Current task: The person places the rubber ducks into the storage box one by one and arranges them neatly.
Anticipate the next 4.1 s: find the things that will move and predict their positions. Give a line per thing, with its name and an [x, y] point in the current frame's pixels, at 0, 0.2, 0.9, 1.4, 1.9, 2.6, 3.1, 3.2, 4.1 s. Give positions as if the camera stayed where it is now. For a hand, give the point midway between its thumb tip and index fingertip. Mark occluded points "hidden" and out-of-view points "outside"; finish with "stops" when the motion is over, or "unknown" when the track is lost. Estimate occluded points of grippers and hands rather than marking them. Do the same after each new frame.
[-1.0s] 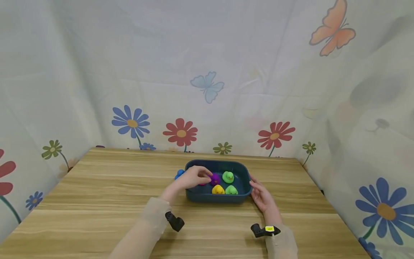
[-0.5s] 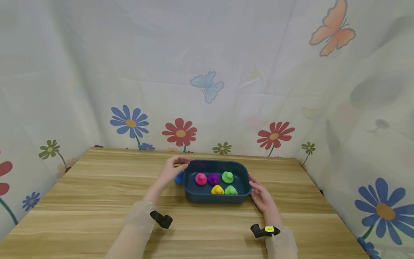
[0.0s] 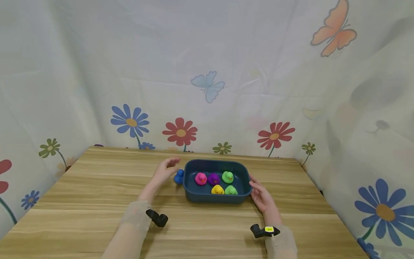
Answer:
blue rubber duck: [179, 177] [179, 177] [180, 176] [179, 178] [175, 176] [174, 179] [174, 178] [174, 178] [170, 173]
left hand: [176, 162] [177, 165] [180, 171] [177, 173] [171, 173] [171, 175] [172, 176] [173, 176] [168, 172]

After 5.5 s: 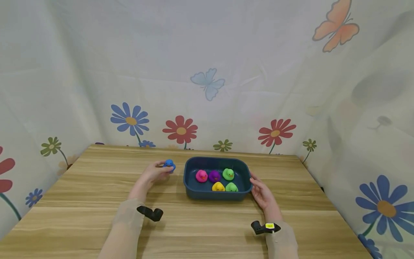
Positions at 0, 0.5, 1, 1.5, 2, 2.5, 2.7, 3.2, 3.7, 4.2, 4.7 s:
blue rubber duck: [169, 165] [171, 163] [177, 163] [187, 163] [199, 167] [204, 174] [205, 178] [206, 185] [206, 186] stops
left hand: [168, 164] [169, 162] [174, 161] [183, 160] [195, 165] [201, 173] [202, 177] [201, 183] [201, 185] [196, 186] [199, 176]

